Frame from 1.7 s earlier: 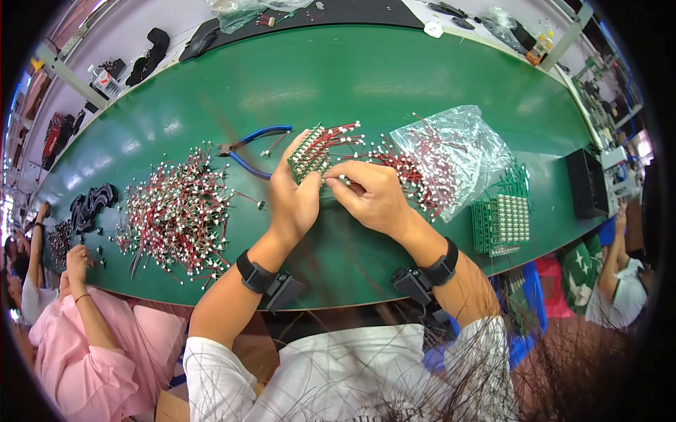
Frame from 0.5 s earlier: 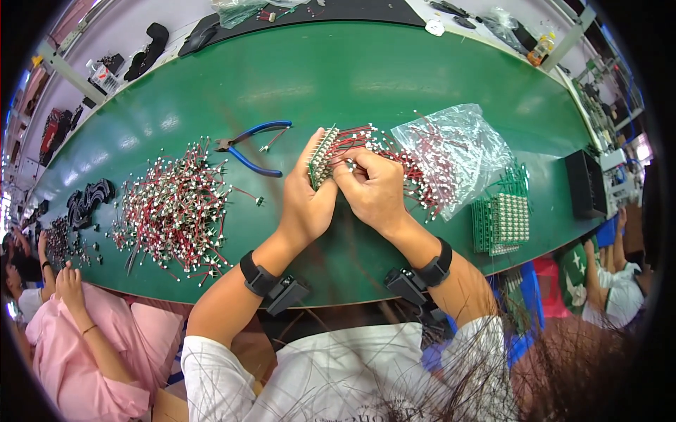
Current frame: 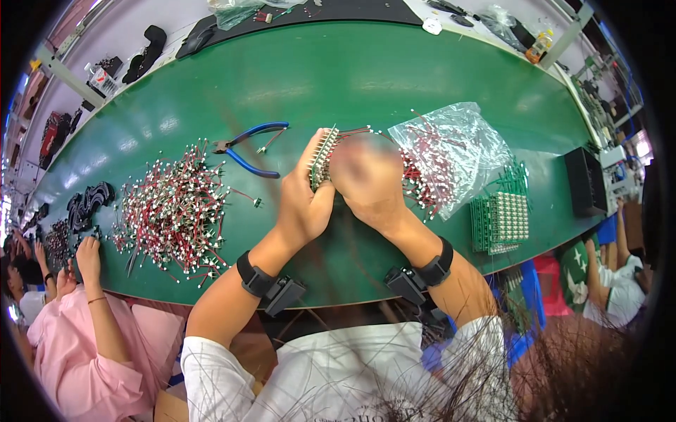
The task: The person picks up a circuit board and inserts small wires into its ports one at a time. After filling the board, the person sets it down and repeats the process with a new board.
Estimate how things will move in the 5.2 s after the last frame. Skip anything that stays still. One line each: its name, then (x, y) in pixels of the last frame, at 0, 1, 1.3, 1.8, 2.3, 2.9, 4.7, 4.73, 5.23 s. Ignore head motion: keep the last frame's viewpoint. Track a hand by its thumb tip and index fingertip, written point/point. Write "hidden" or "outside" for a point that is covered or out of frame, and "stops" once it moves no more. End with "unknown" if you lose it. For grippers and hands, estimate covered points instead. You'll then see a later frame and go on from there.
green circuit board with white ports: (322, 158) (299, 144) (301, 145) (319, 156) (326, 155) (308, 157) (297, 147) stops
left hand: (323, 178)/(319, 131) (306, 160)/(294, 123) (308, 161)/(295, 121) (321, 172)/(314, 126) (326, 170)/(320, 125) (323, 177)/(317, 135) (306, 164)/(293, 125) stops
right hand: (336, 163)/(338, 160) (343, 168)/(346, 157) (338, 171)/(338, 168) (333, 164)/(336, 163) (336, 167)/(338, 158) (318, 183)/(324, 173) (341, 168)/(339, 164) (341, 169)/(338, 165) (332, 175)/(331, 168)

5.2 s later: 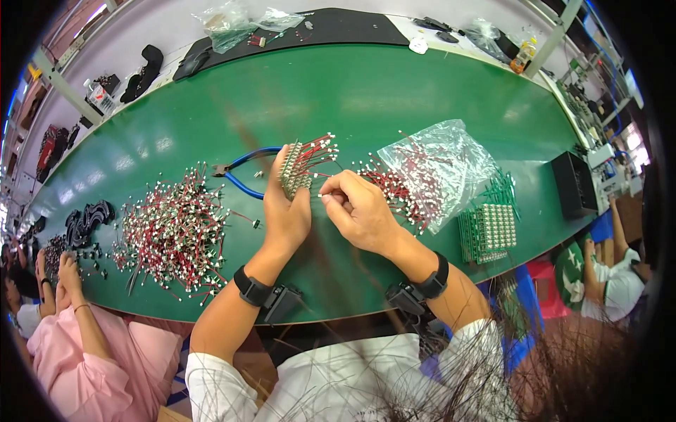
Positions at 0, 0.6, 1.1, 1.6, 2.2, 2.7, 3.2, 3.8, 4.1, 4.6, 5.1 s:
green circuit board with white ports: (294, 170) (304, 175) (318, 180) (312, 183) (323, 180) (287, 163) (291, 164) stops
few red wires with white connectors: (332, 195) (334, 194) (342, 195) (338, 202) (346, 195) hidden hidden hidden hidden hidden hidden
small bunch of red wires with white connectors: hidden hidden hidden hidden hidden hidden hidden (350, 191) (348, 180) (372, 147) (369, 158)
left hand: (301, 186)/(287, 149) (309, 192)/(298, 150) (323, 196)/(313, 154) (323, 198)/(316, 156) (316, 199)/(321, 154) (298, 180)/(280, 142) (300, 180)/(283, 145) (303, 177)/(285, 146) (302, 179)/(285, 145) (302, 179)/(284, 144) (298, 184)/(282, 144)
right hand: (327, 197)/(326, 191) (324, 197)/(329, 192) (329, 196)/(333, 189) (321, 201)/(326, 193) (329, 197)/(331, 192) (348, 180)/(341, 176) (366, 176)/(364, 166) (354, 197)/(354, 188) (354, 181)/(356, 174) (369, 150)/(368, 149) (370, 166)/(367, 155)

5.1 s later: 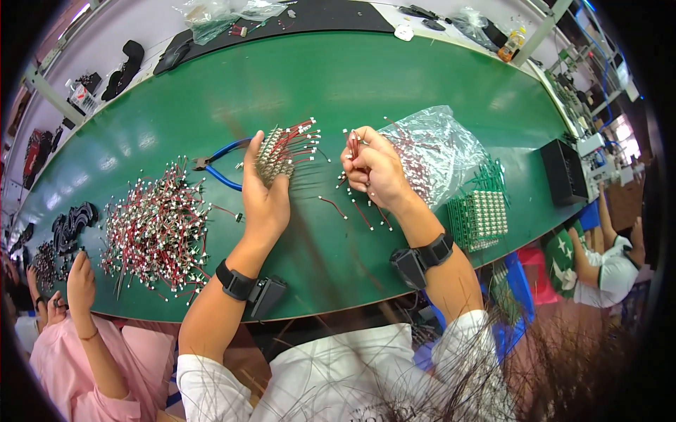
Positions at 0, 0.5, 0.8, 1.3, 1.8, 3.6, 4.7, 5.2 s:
small bunch of red wires with white connectors: (353, 145) (345, 146) (344, 152) (343, 156) (324, 191) (343, 169) (317, 156) (318, 179)
left hand: (280, 175)/(263, 133) (283, 172)/(263, 133) (284, 170)/(264, 133) (284, 171)/(265, 135) (293, 180)/(275, 137) (274, 164)/(256, 132) (275, 163)/(257, 132) (280, 168)/(265, 133)
right hand: (355, 154)/(351, 142) (349, 138)/(336, 142) (340, 148)/(330, 145) (338, 152)/(328, 161) (310, 188)/(310, 185) (331, 173)/(337, 172) (317, 156)/(320, 150) (313, 183)/(314, 176)

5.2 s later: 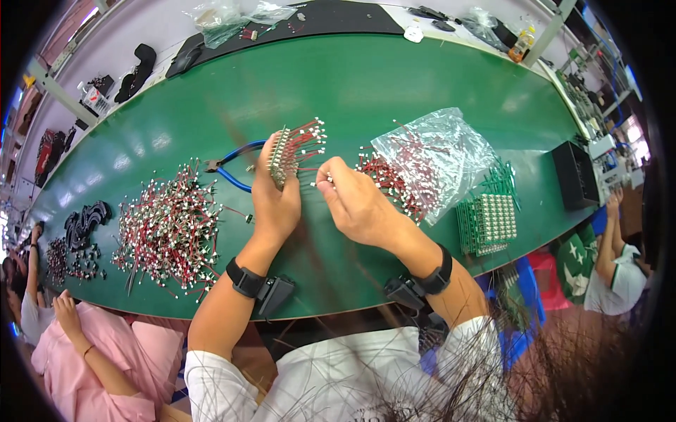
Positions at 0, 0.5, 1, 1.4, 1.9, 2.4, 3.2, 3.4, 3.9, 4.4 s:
green circuit board with white ports: (281, 157) (295, 162) (307, 168) (310, 169) (312, 168) (316, 169) (322, 162) (317, 160) (286, 164) (300, 165)
small bunch of red wires with white connectors: (327, 181) (322, 192) (330, 194) (331, 195) (333, 198) (336, 198) (344, 192) (340, 190) (317, 192) (337, 191)
left hand: (291, 170)/(275, 136) (300, 181)/(288, 137) (313, 182)/(301, 142) (317, 187)/(302, 142) (317, 188)/(307, 142) (322, 189)/(309, 143) (323, 185)/(307, 139) (320, 183)/(306, 138) (294, 181)/(286, 141) (300, 183)/(296, 141)
right hand: (322, 185)/(323, 179) (312, 195)/(316, 189) (315, 192)/(317, 185) (314, 194)/(318, 186) (316, 196)/(324, 190) (318, 197)/(327, 192) (322, 184)/(330, 185) (322, 182)/(330, 183) (307, 194)/(313, 188) (321, 192)/(324, 187)

